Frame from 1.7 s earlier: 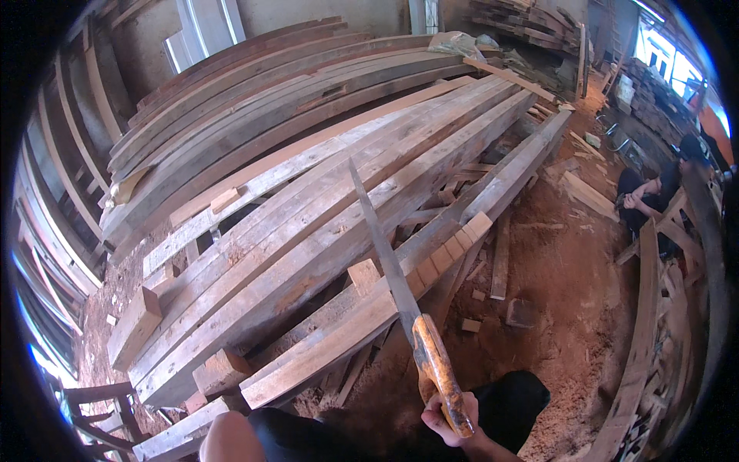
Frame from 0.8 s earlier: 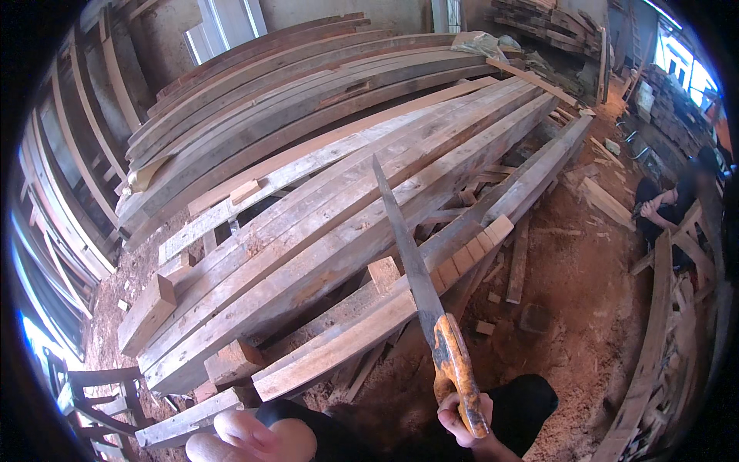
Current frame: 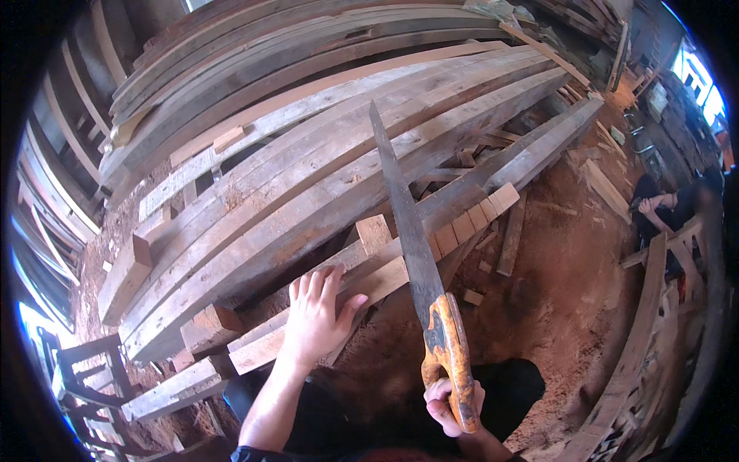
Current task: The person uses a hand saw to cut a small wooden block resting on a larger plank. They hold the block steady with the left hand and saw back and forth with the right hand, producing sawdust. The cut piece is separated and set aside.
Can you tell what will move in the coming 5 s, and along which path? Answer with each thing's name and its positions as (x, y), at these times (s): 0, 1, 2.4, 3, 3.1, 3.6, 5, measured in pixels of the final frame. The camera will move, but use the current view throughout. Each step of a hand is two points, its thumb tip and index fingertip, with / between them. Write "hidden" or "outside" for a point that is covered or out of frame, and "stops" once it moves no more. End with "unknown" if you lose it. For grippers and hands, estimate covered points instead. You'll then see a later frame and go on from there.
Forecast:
hand saw with orange handle: (425, 277) (421, 282) (423, 266) (438, 308) (437, 313) (431, 307) (416, 254)
short wooden batten with saw notches: (379, 281) (372, 288) (372, 270) (372, 275) (371, 272) (366, 270) (365, 266)
left hand: (365, 299)/(344, 267) (370, 312)/(354, 284) (383, 282)/(355, 265) (383, 286)/(357, 267) (384, 286)/(357, 267) (391, 296)/(350, 254) (382, 277)/(357, 263)
right hand: (421, 403)/(433, 399) (420, 408)/(431, 401) (428, 399)/(436, 397) (439, 427)/(447, 420) (438, 436)/(447, 428) (426, 431)/(436, 424) (420, 376)/(429, 373)

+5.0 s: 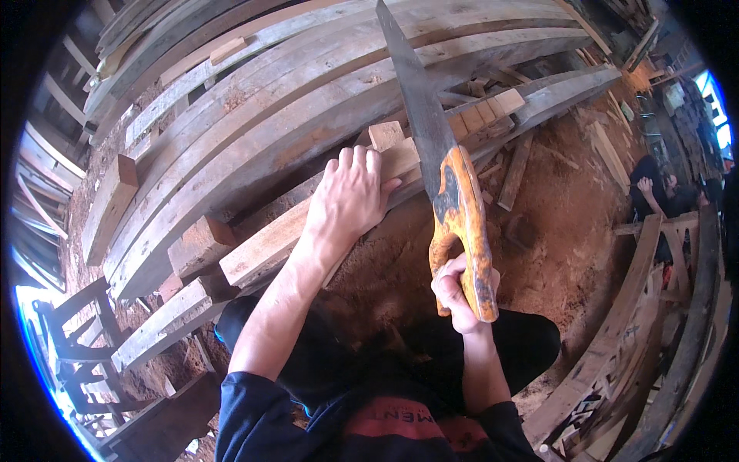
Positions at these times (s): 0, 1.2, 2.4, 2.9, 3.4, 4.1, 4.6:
hand saw with orange handle: (439, 162) (443, 221) (609, 189) (571, 169) (570, 175) (506, 177) (469, 188)
short wooden batten with saw notches: (381, 170) (380, 168) (377, 171) (377, 167) (332, 149) (228, 133) (245, 135)
left hand: (399, 184)/(371, 166) (392, 180)/(369, 159) (394, 180)/(373, 158) (393, 180)/(370, 159) (353, 158)/(312, 141) (243, 139)/(216, 153) (262, 139)/(231, 148)
right hand: (434, 297)/(443, 294) (421, 371)/(440, 360) (558, 286)/(561, 294) (554, 299)/(555, 299) (552, 332)/(553, 321) (555, 298)/(545, 303) (507, 305)/(511, 304)

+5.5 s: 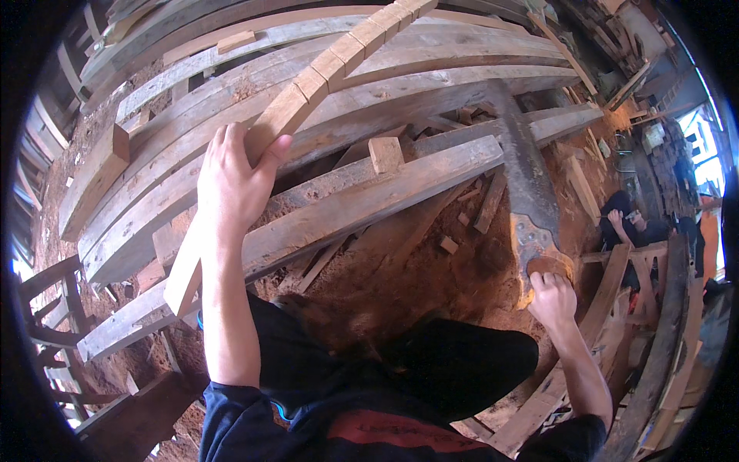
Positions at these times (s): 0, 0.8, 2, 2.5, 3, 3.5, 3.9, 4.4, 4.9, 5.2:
hand saw with orange handle: (530, 194) (568, 218) (444, 190) (442, 188) (437, 189) (444, 189) (440, 193) (439, 197) (433, 205) (432, 186)
short wooden batten with saw notches: (271, 127) (363, 187) (364, 188) (364, 186) (364, 186) (365, 187) (364, 186) (364, 186) (370, 187) (362, 183)
left hand: (288, 138)/(249, 139) (379, 201)/(347, 181) (384, 201)/(355, 179) (384, 201)/(356, 180) (383, 200)/(356, 180) (384, 199)/(357, 177) (384, 200)/(359, 175) (397, 199)/(360, 170) (393, 200)/(354, 182) (383, 190)/(349, 178)
right hand: (535, 290)/(538, 286) (536, 279)/(542, 275) (429, 333)/(452, 320) (425, 325)/(448, 310) (428, 325)/(450, 311) (442, 313)/(461, 302) (443, 319)/(450, 313) (449, 323)/(447, 316) (425, 332)/(429, 332) (435, 310)/(440, 309)

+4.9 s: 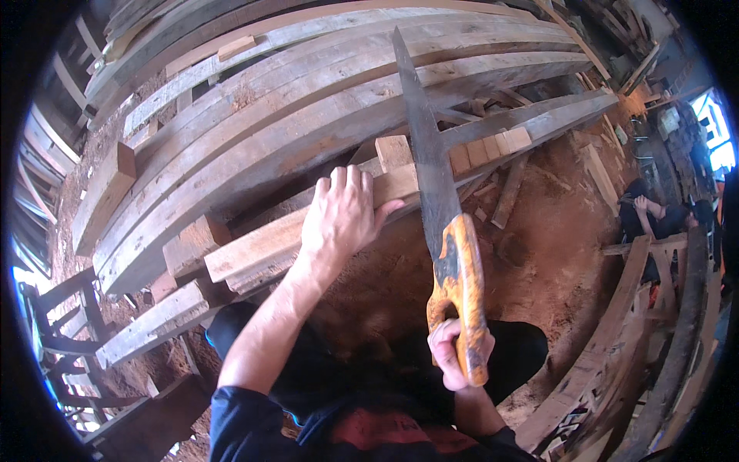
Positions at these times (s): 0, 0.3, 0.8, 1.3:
hand saw with orange handle: (441, 208) (439, 188) (453, 228) (464, 218)
short wooden batten with saw notches: (375, 191) (367, 187) (379, 193) (390, 181)
left hand: (400, 203)/(359, 186) (390, 194)/(353, 182) (406, 205)/(371, 187) (417, 190)/(388, 169)
right hand: (433, 342)/(438, 341) (444, 319)/(450, 317) (437, 381)/(447, 369) (448, 358)/(457, 349)

